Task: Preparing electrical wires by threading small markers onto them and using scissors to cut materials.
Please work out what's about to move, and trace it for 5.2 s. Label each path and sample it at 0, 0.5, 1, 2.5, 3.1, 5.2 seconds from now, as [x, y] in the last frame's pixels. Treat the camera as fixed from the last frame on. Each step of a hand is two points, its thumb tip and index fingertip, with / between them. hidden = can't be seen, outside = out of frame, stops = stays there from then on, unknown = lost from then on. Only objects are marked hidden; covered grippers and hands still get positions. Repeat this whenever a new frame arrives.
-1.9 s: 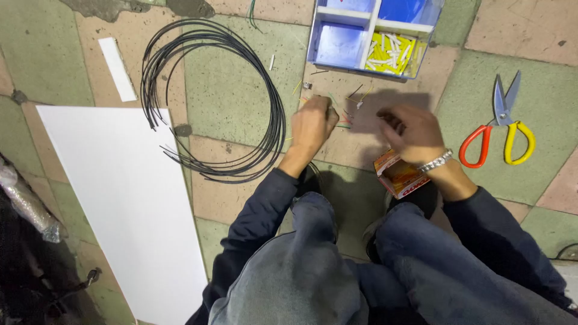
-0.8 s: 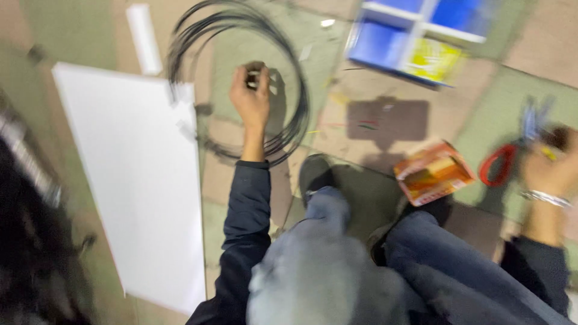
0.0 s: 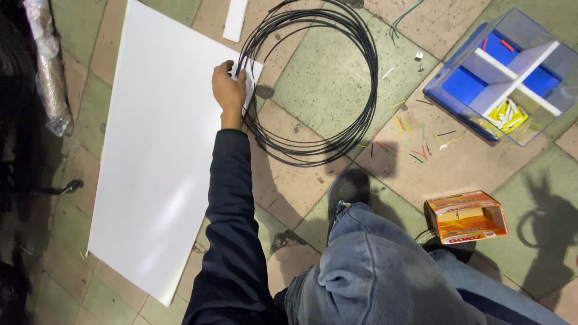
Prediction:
scissors with red and yellow handles: [486, 204] [403, 171] [426, 168] stops
bunch of thin black tubing: [309, 83] [317, 86] [357, 91] [367, 102] [370, 100] outside
left hand: [243, 74]/[232, 64] [258, 77]/[254, 73] [322, 114]/[318, 113] [345, 124]/[342, 119] [326, 104]/[313, 98] [190, 23]/[149, 26]

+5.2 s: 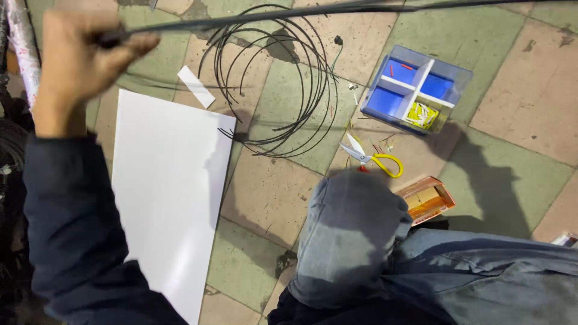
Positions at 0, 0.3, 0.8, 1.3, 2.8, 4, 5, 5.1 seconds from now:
scissors with red and yellow handles: [368, 160] [368, 160] [368, 160] [368, 160] [368, 160] [340, 162] [430, 204] [423, 203]
bunch of thin black tubing: [262, 16] [353, 151] [362, 139] [371, 153] [348, 138] [337, 126] [362, 178] [363, 177]
blue and clear compartment box: [416, 90] [416, 90] [420, 121] [412, 120] [412, 120] [412, 120] [394, 144] [394, 148]
left hand: [165, 45]/[144, 49] [322, 177]/[333, 135] [361, 142]/[359, 151] [366, 157]/[364, 164] [344, 143]/[345, 149] [333, 130]/[334, 139] [361, 188]/[359, 186] [359, 183]/[356, 183]
right hand: [516, 79]/[493, 75] [403, 140]/[397, 139] [403, 140]/[401, 140] [401, 158]/[400, 152] [350, 183]/[352, 176] [342, 177]/[344, 174] [431, 213]/[418, 190] [426, 209]/[407, 197]

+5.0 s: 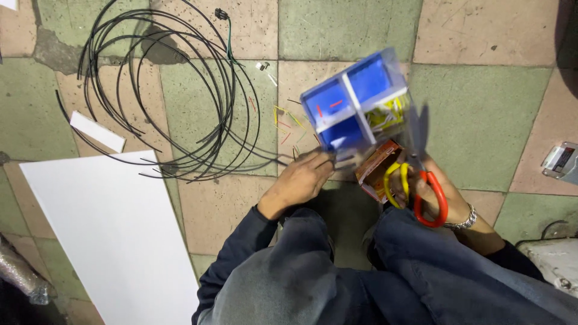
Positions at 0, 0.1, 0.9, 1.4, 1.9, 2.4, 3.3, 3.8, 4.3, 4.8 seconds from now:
scissors with red and yellow handles: [415, 167] [407, 168] [355, 162] [347, 156] [355, 132] [360, 157] [348, 153] [345, 145] [370, 121] [351, 151]
bunch of thin black tubing: [332, 161] [332, 161] [325, 135] [317, 133] [333, 151] [320, 129] [325, 131] [319, 137] [328, 142] [326, 133]
left hand: [334, 173]/[332, 169] [329, 172]/[327, 169] [320, 142]/[328, 141] [315, 136]/[324, 143] [328, 156]/[330, 168] [313, 134]/[320, 136] [319, 135]/[324, 138] [316, 138]/[322, 147] [319, 147]/[325, 154] [320, 138]/[323, 142]
right hand: [418, 179]/[399, 152] [411, 179]/[388, 164] [353, 174]/[350, 167] [342, 165]/[347, 167] [341, 147]/[340, 132] [358, 174]/[356, 153] [344, 164]/[347, 159] [339, 152]/[343, 155] [364, 131]/[360, 123] [347, 165]/[350, 155]

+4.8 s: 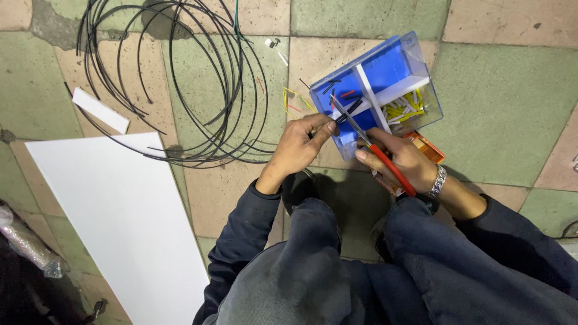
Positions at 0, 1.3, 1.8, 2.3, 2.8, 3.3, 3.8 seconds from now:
scissors with red and yellow handles: [368, 143] [403, 110] [388, 116] [384, 123] [394, 126] [364, 146] [359, 140]
bunch of thin black tubing: [340, 120] [347, 140] [350, 145] [350, 144] [337, 124] [340, 118] [330, 123]
left hand: [333, 125]/[336, 130] [333, 148]/[337, 157] [340, 149]/[342, 159] [343, 148]/[345, 159] [329, 131]/[337, 136] [335, 123]/[337, 131] [327, 126]/[334, 135]
right hand: [361, 155]/[363, 144] [377, 121]/[385, 101] [364, 139]/[370, 108] [360, 141]/[366, 115] [377, 142]/[380, 116] [354, 154]/[358, 143] [350, 146]/[354, 149]

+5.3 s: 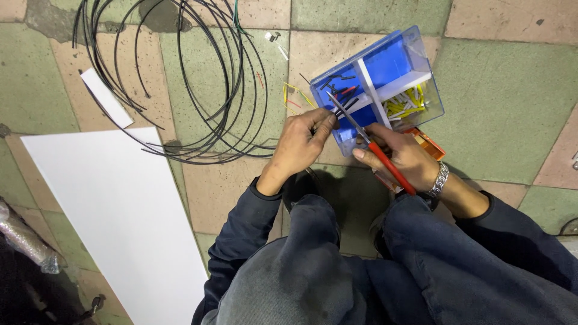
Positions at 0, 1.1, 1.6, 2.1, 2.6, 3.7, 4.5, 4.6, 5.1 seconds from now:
scissors with red and yellow handles: [368, 142] [374, 117] [400, 111] [371, 138] [369, 137] [386, 103] [370, 137] [369, 137] [364, 116]
bunch of thin black tubing: [338, 113] [353, 139] [339, 132] [340, 115] [338, 115] [347, 134] [340, 116] [339, 116] [340, 132]
left hand: [332, 119]/[335, 126] [348, 144]/[349, 161] [333, 137]/[335, 152] [335, 122]/[331, 138] [333, 121]/[330, 138] [336, 136]/[341, 148] [332, 123]/[334, 130] [332, 123]/[334, 130] [334, 134]/[341, 143]
right hand: [357, 155]/[362, 141] [360, 136]/[361, 114] [390, 123]/[383, 115] [359, 155]/[362, 137] [358, 153]/[361, 140] [370, 117]/[370, 102] [359, 152]/[364, 141] [358, 147]/[364, 141] [353, 130]/[358, 124]

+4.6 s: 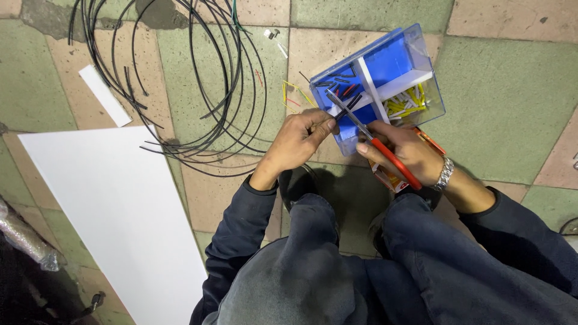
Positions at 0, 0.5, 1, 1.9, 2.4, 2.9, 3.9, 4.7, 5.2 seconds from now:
scissors with red and yellow handles: [370, 137] [365, 115] [398, 110] [366, 130] [367, 119] [395, 131] [367, 117] [387, 139] [371, 137]
bunch of thin black tubing: [340, 116] [341, 132] [336, 126] [332, 113] [349, 138] [331, 110] [335, 124] [338, 110] [339, 113]
left hand: [332, 123]/[334, 130] [335, 134]/[341, 143] [331, 130]/[336, 139] [326, 120]/[330, 130] [344, 142]/[348, 153] [327, 117]/[331, 128] [333, 126]/[339, 135] [331, 117]/[335, 126] [334, 119]/[335, 129]
right hand: [359, 147]/[364, 141] [354, 129]/[358, 123] [390, 116]/[385, 116] [361, 135]/[360, 136] [351, 134]/[354, 120] [388, 143]/[382, 126] [355, 127]/[361, 133] [380, 152]/[379, 138] [361, 152]/[364, 140]

